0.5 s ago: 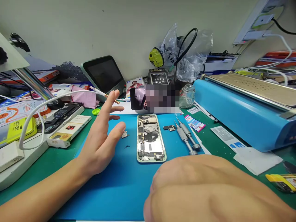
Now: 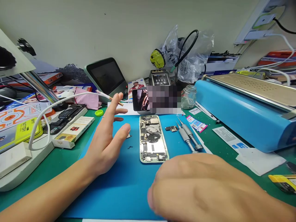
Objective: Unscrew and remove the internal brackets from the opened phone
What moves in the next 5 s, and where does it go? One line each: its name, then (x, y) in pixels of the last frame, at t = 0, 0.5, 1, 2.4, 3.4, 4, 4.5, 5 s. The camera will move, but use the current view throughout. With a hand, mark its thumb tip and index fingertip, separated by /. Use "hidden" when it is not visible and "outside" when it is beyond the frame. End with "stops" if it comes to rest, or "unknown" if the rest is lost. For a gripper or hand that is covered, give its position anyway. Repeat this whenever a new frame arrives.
dark grey precision screwdriver: hidden (201, 129) (199, 101) (179, 104) (181, 102) (182, 98) (181, 99) (179, 102)
lit cigarette: (107, 97) (108, 101) (114, 105) (117, 110) (118, 109) (118, 110) (117, 110) (113, 109)
left hand: (129, 124)/(122, 92) (131, 127)/(119, 98) (131, 133)/(122, 102) (140, 133)/(126, 109) (139, 132)/(128, 110) (139, 132)/(127, 111) (138, 133)/(127, 110) (126, 120)/(123, 108)

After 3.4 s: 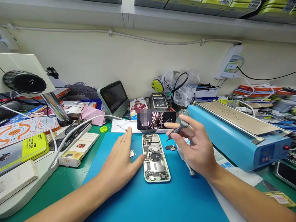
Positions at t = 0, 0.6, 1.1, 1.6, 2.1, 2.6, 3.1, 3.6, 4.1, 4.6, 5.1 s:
dark grey precision screwdriver: (178, 129) (178, 125) (177, 126) (176, 129) (176, 129) (177, 133) (160, 153) (157, 155) stops
left hand: (141, 151)/(130, 129) (142, 151)/(130, 129) (141, 151)/(130, 128) (131, 139)/(126, 127) (132, 148)/(128, 126) (135, 147)/(128, 126) (134, 150)/(128, 126) (136, 149)/(128, 126) (136, 148)/(127, 125) (134, 148)/(129, 127) (133, 148)/(135, 136)
right hand: (172, 134)/(178, 116) (173, 127)/(180, 114) (172, 128)/(180, 115) (170, 129)/(178, 114) (170, 129)/(178, 108) (170, 134)/(176, 119) (157, 157)/(157, 140) (155, 160)/(153, 144) (156, 161)/(155, 143) (155, 162)/(154, 144) (155, 163)/(153, 145)

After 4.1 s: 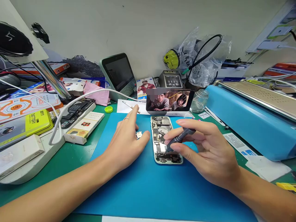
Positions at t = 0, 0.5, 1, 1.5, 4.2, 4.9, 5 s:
dark grey precision screwdriver: (179, 138) (179, 138) (179, 139) (179, 144) (186, 136) (185, 146) (186, 141)
lit cigarette: (129, 105) (130, 106) (136, 109) hidden (112, 177) (141, 118) (141, 118)
left hand: (147, 130)/(136, 105) (145, 130)/(139, 108) (144, 129)/(146, 117) (147, 123)/(154, 121) (150, 221)/(148, 155) (160, 154)/(159, 113) (161, 154)/(159, 113)
right hand: (174, 145)/(178, 123) (173, 146)/(176, 125) (173, 146)/(176, 126) (173, 150)/(176, 128) (176, 142)/(179, 122) (178, 148)/(176, 141) (179, 143)/(180, 132)

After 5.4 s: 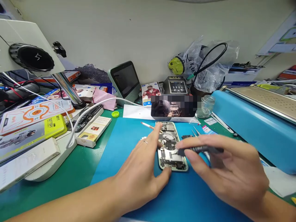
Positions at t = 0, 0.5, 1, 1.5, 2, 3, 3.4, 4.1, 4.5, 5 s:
dark grey precision screwdriver: (198, 149) (190, 150) (187, 148) (190, 148) (193, 144) (193, 150) (193, 149) (193, 148) (194, 147) (190, 149)
lit cigarette: (148, 126) (149, 127) (150, 127) (150, 127) (151, 127) (154, 127) (154, 127) (154, 128) (154, 128) (148, 126)
left hand: (167, 165)/(162, 122) (167, 165)/(164, 124) (165, 164)/(166, 124) (165, 162)/(166, 124) (164, 160)/(167, 124) (165, 162)/(172, 127) (166, 161)/(172, 126) (164, 161)/(171, 127) (167, 162)/(170, 126) (160, 155)/(163, 123)
right hand: (187, 152)/(189, 145) (182, 152)/(187, 137) (180, 151)/(185, 136) (181, 149)/(187, 132) (184, 146)/(199, 130) (184, 149)/(191, 135) (185, 148)/(193, 134) (185, 149)/(196, 132) (186, 148)/(196, 132) (180, 155)/(186, 132)

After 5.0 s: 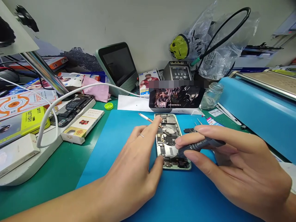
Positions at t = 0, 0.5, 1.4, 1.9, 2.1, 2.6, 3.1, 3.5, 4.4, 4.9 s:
dark grey precision screwdriver: (199, 146) (194, 144) (186, 145) (192, 144) (197, 139) (191, 137) (193, 137) (195, 138) stops
lit cigarette: (146, 118) (146, 118) (145, 119) (146, 118) (151, 119) stops
left hand: (160, 151)/(163, 114) (161, 151)/(164, 115) (160, 153)/(163, 114) (160, 153)/(165, 114) (167, 159)/(171, 114) (165, 159)/(176, 118) (165, 159)/(174, 118) (164, 157)/(174, 117) (164, 157)/(172, 119) (164, 158)/(173, 119)
right hand: (185, 151)/(197, 124) (183, 148)/(193, 122) (188, 148)/(184, 122) (191, 143)/(195, 120) (199, 135)/(204, 113) (199, 130)/(199, 109) (186, 141)/(196, 107) (186, 144)/(200, 110) (185, 143)/(200, 107) (187, 143)/(204, 108)

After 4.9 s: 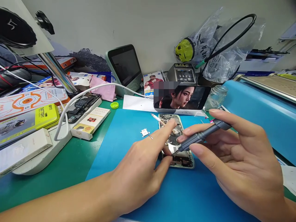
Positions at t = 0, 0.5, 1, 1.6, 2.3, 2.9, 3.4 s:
dark grey precision screwdriver: (201, 136) (201, 137) (201, 137) (203, 138) (201, 135) (194, 139) (193, 140)
lit cigarette: (158, 120) (158, 119) (159, 120) (158, 121) (147, 118) stops
left hand: (169, 156)/(179, 119) (167, 155)/(178, 119) (169, 156)/(180, 120) (172, 157)/(182, 118) (166, 149)/(167, 115) (165, 150)/(164, 116) (165, 150)/(164, 116)
right hand: (192, 142)/(210, 109) (191, 145)/(208, 112) (190, 144)/(207, 111) (193, 145)/(213, 111) (191, 143)/(206, 113) (187, 146)/(193, 118) (188, 147)/(192, 118)

